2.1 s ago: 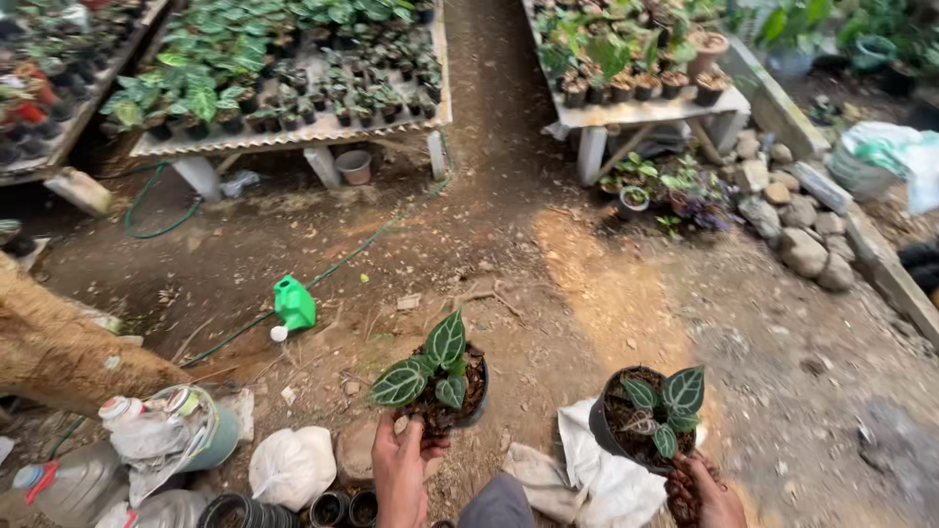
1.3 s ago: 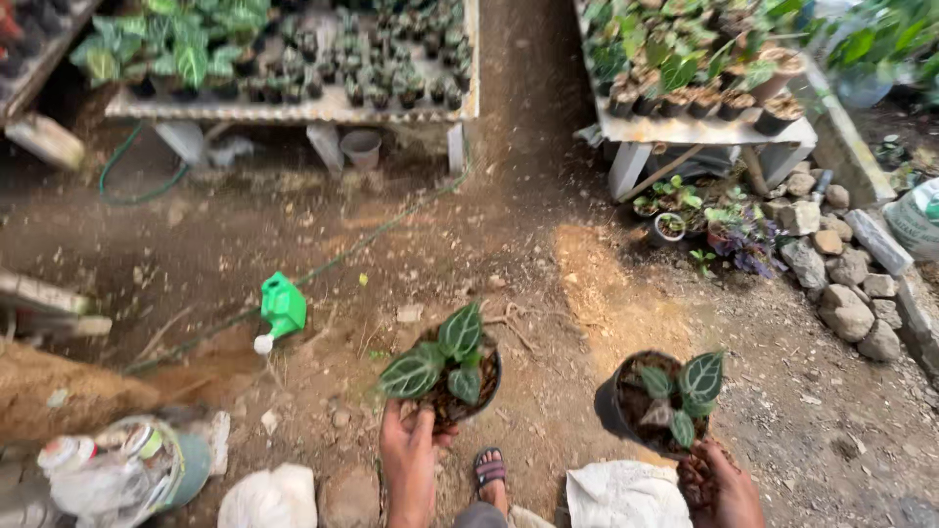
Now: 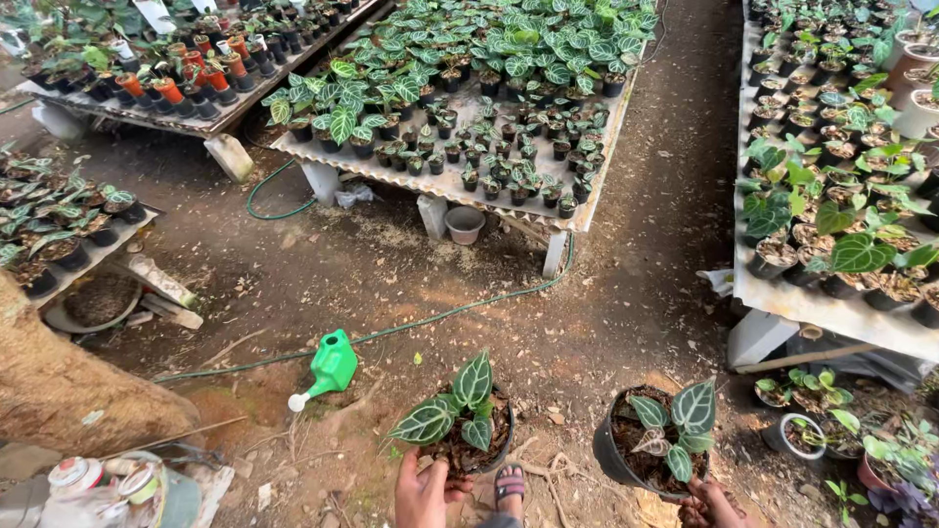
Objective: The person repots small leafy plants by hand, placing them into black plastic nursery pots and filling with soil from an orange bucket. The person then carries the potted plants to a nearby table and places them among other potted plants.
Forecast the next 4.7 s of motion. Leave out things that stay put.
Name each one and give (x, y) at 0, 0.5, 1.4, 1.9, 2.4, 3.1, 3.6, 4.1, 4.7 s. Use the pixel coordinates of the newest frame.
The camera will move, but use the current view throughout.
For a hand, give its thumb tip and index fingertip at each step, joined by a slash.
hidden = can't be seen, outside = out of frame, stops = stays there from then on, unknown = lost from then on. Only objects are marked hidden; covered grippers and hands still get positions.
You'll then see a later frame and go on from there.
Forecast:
black pot with broad green veined leaves: (468, 425) (469, 344) (404, 282) (382, 232) (327, 170) (260, 154) (211, 136) (129, 103) (100, 96)
black pot with veined plant and one brown leaf: (653, 439) (621, 355) (519, 225) (461, 185) (401, 152) (320, 132) (261, 114) (221, 64) (208, 55)
left hand: (441, 459)/(430, 442) (446, 366)/(438, 356) (396, 299)/(382, 301) (379, 247)/(366, 252) (322, 180)/(312, 187) (253, 161)/(247, 170) (206, 143)/(197, 148) (129, 110)/(121, 115) (97, 99)/(95, 105)
right hand: (692, 475)/(683, 473) (661, 368)/(660, 367) (544, 212)/(541, 215) (483, 171)/(482, 177) (423, 138)/(422, 145) (339, 119)/(338, 125) (278, 100)/(278, 105) (238, 56)/(238, 61) (221, 47)/(222, 52)

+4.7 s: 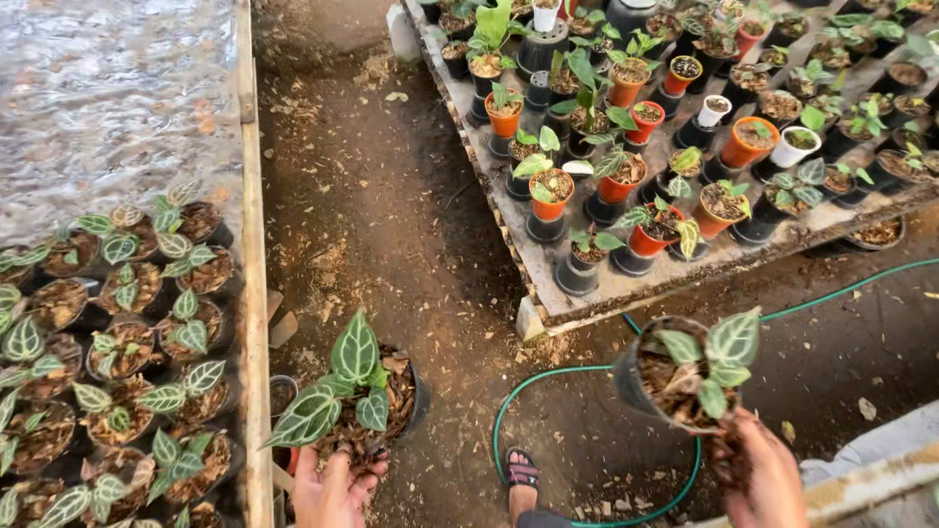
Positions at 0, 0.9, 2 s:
black pot with broad green veined leaves: (367, 396) (389, 209) (278, 135)
black pot with veined plant and one brown leaf: (682, 374) (475, 192) (332, 94)
left hand: (344, 451)/(336, 431) (365, 231)/(355, 226) (282, 154)/(269, 159)
right hand: (747, 423)/(732, 417) (515, 199)/(513, 198) (360, 80)/(358, 83)

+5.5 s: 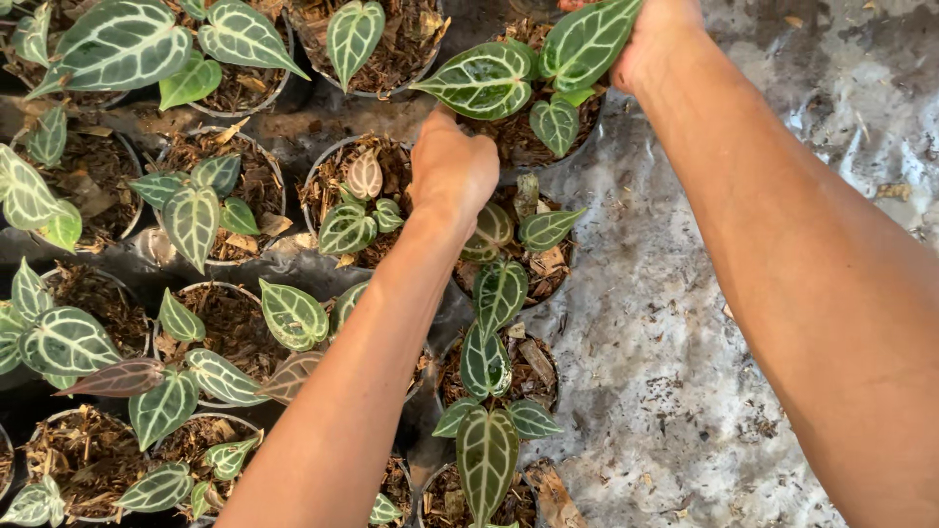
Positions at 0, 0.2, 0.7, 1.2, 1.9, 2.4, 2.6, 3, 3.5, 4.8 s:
black pot with broad green veined leaves: (531, 91) (524, 87) (529, 125) (529, 125) hidden hidden hidden hidden hidden hidden
left hand: (476, 149)/(460, 115) (471, 146)/(464, 100) (473, 165)/(467, 164) outside outside outside outside outside outside outside

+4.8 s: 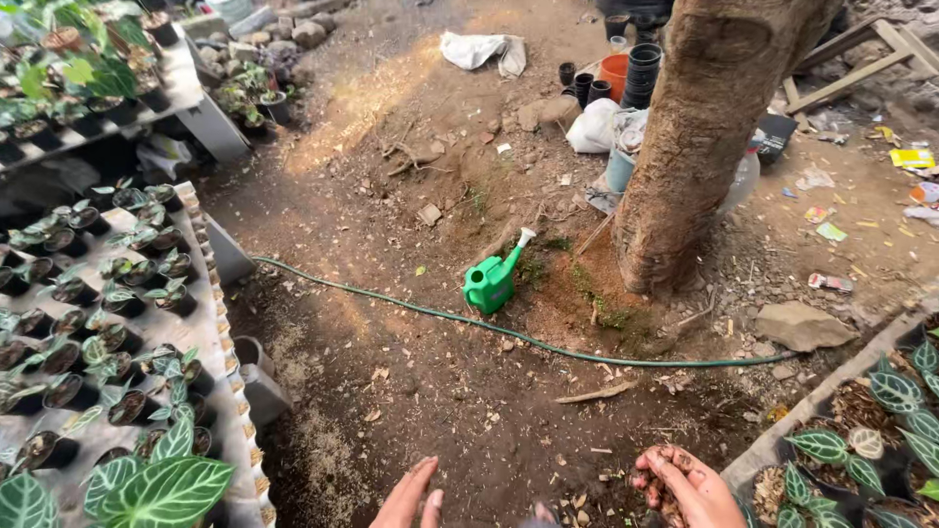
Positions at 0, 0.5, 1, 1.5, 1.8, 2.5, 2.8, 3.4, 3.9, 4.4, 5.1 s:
left hand: (436, 491)/(434, 463) (446, 351)/(444, 348) (385, 270)/(375, 263) (300, 219)/(291, 218) (256, 217)/(258, 219) (221, 179)/(219, 186) (224, 142)/(224, 151) (232, 138)/(228, 142) (240, 58)/(237, 61) (224, 6)/(227, 14) (212, 5)/(210, 14)
right hand: (660, 457)/(648, 459) (640, 296)/(633, 304) (543, 211)/(540, 219) (422, 183)/(419, 192) (404, 178)/(402, 186) (330, 125)/(333, 134) (327, 111)/(329, 119) (334, 107)/(335, 115) (353, 62)/(354, 68) (325, 20)/(328, 29) (247, 11)/(250, 19)

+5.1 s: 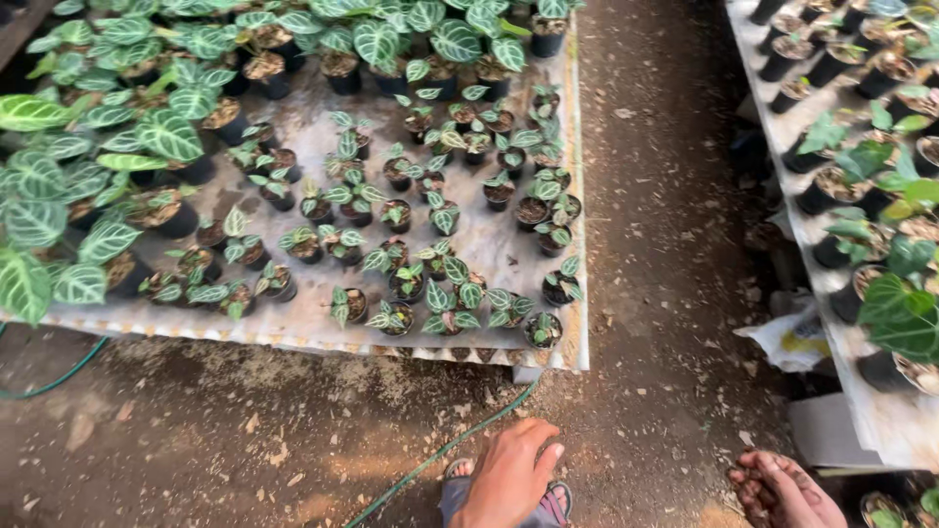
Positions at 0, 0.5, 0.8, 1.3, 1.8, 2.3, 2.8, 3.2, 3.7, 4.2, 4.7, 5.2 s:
small black pot with two large veined leaves: (465, 287) (465, 287) (465, 287) (465, 287) (465, 287) (465, 287) (454, 288) (450, 260) (421, 293) (395, 338) (389, 337) (383, 337)
left hand: (556, 446)/(554, 430) (424, 431)/(423, 418) (368, 429)/(371, 414) (368, 388)/(366, 354) (380, 356)/(376, 329) (396, 368)/(388, 355) (406, 361)/(398, 346) (396, 313)/(391, 306) (399, 307)/(400, 303) (389, 340)/(392, 333) unknown
right hand: (768, 459)/(749, 455) (655, 395)/(641, 391) (625, 404)/(613, 401) (520, 373)/(512, 380) (493, 285)/(493, 289) (478, 279)/(481, 279) (471, 284)/(476, 281) (470, 259)/(470, 260) (440, 282)/(440, 285) (446, 225)/(445, 228) (441, 216)/(440, 218) (451, 218)/(451, 221)

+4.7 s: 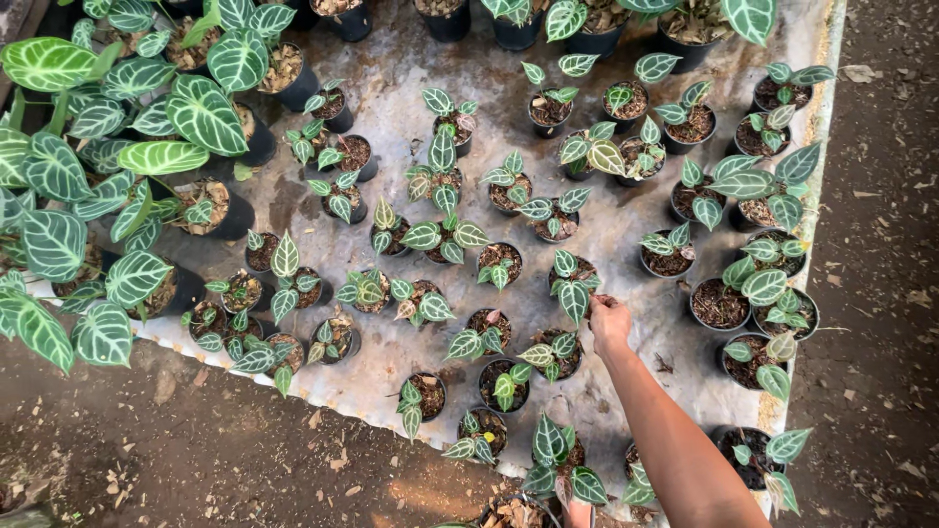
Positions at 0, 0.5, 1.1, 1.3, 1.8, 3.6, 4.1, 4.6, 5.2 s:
small black pot with two large veined leaves: (514, 518) (505, 516) outside outside outside hidden hidden outside outside
small black pot with pointed veined leaves: (574, 282) (582, 285) (617, 419) outside outside outside outside outside outside
right hand: (590, 289)/(588, 292) (606, 297)/(605, 300) (666, 432)/(657, 431) outside outside outside outside outside outside

